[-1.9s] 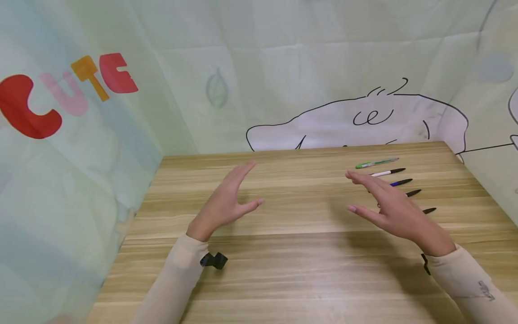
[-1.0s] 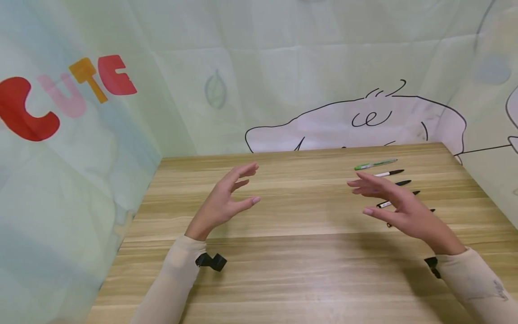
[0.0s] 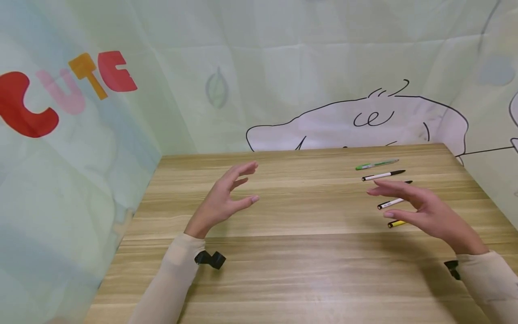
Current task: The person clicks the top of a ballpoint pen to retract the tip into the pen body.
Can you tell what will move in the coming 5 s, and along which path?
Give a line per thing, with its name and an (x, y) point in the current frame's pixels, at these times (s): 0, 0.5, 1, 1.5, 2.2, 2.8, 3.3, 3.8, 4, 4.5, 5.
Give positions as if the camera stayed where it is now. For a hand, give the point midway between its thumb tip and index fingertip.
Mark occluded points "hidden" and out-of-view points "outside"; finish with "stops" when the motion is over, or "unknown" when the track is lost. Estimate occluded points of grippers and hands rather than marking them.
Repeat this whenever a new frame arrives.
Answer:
right hand: (370, 198) (376, 200) (378, 193) (376, 183) (372, 175) (370, 171) (368, 170) (367, 167) (368, 165) (366, 164) (364, 164)

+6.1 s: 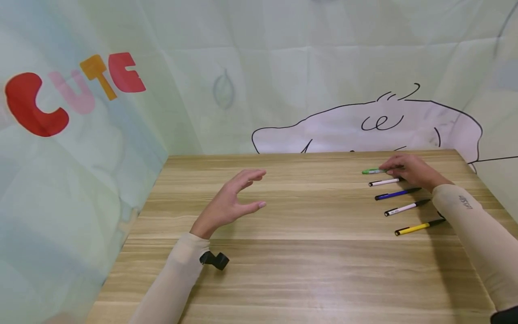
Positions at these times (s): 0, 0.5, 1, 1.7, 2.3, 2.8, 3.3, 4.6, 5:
green translucent pen: (383, 170) (384, 168) (385, 162) (384, 156) (375, 158) (371, 161) (367, 164) (343, 171) (337, 170)
right hand: (373, 171) (373, 169) (373, 164) (369, 157) (361, 162) (358, 167) (355, 169) (329, 176) (324, 177)

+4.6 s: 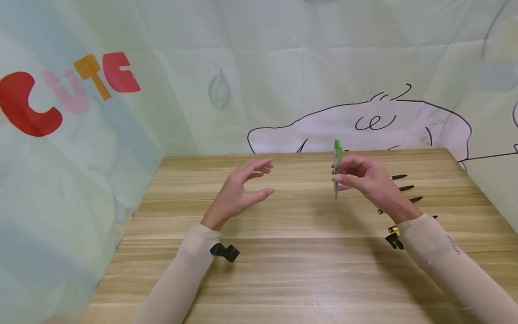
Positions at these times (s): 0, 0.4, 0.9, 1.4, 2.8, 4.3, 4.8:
green translucent pen: (337, 169) (331, 169) (327, 169) (321, 170) (310, 173) stops
left hand: (264, 176) (267, 172) (276, 171) (285, 170) (297, 166) stops
right hand: (324, 175) (319, 176) (314, 175) (308, 175) (297, 178) stops

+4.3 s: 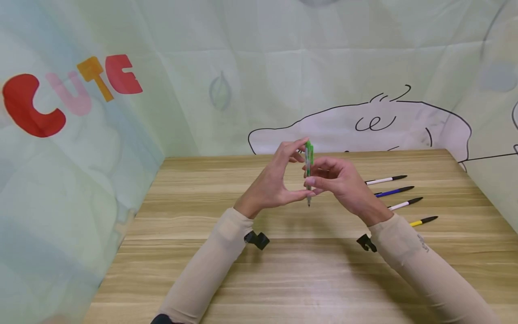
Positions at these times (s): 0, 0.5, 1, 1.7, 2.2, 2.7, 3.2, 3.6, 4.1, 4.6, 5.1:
green translucent pen: (308, 174) (308, 174) (308, 175) (309, 174) (307, 176) (308, 172) (314, 171) (324, 172) (337, 167) (350, 164) (356, 162)
left hand: (301, 167) (301, 168) (300, 168) (300, 168) (298, 169) (297, 166) (284, 166) (272, 172) (258, 176) (252, 178) (249, 180)
right hand: (296, 177) (296, 177) (296, 176) (296, 176) (294, 178) (296, 175) (304, 174) (312, 174) (325, 169) (337, 166) (344, 164)

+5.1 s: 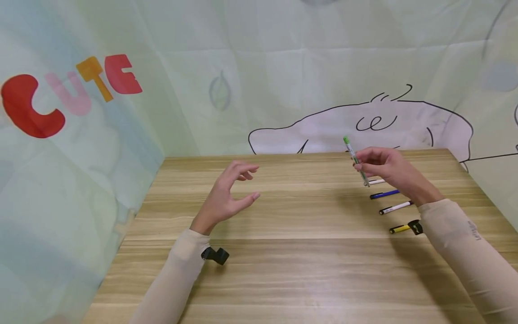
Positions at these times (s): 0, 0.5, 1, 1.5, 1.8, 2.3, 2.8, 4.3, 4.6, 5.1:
green translucent pen: (357, 162) (362, 166) (368, 166) (372, 167) (373, 168) (375, 170) (377, 170) stops
left hand: (249, 180) (246, 183) (244, 186) (242, 191) (241, 192) (241, 195) stops
right hand: (344, 164) (349, 166) (355, 167) (359, 169) (360, 170) (365, 172) (368, 173) (369, 172) (369, 177) (368, 181)

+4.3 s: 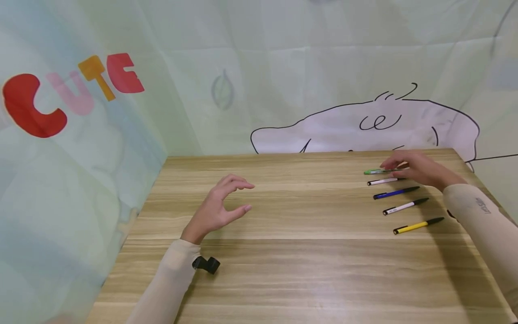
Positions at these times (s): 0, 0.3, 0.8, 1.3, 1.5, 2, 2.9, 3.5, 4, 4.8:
white pen with black grip: (388, 180) (388, 180) (388, 180) (389, 181) (389, 181) (389, 179) (385, 172) (378, 171) (371, 171) (360, 170)
left hand: (243, 197) (243, 197) (242, 197) (242, 197) (242, 197) (243, 197) (246, 193) (251, 189) (256, 186) (275, 180)
right hand: (373, 171) (373, 177) (371, 181) (373, 181) (374, 182) (375, 180) (370, 172) (362, 171) (357, 171) (348, 171)

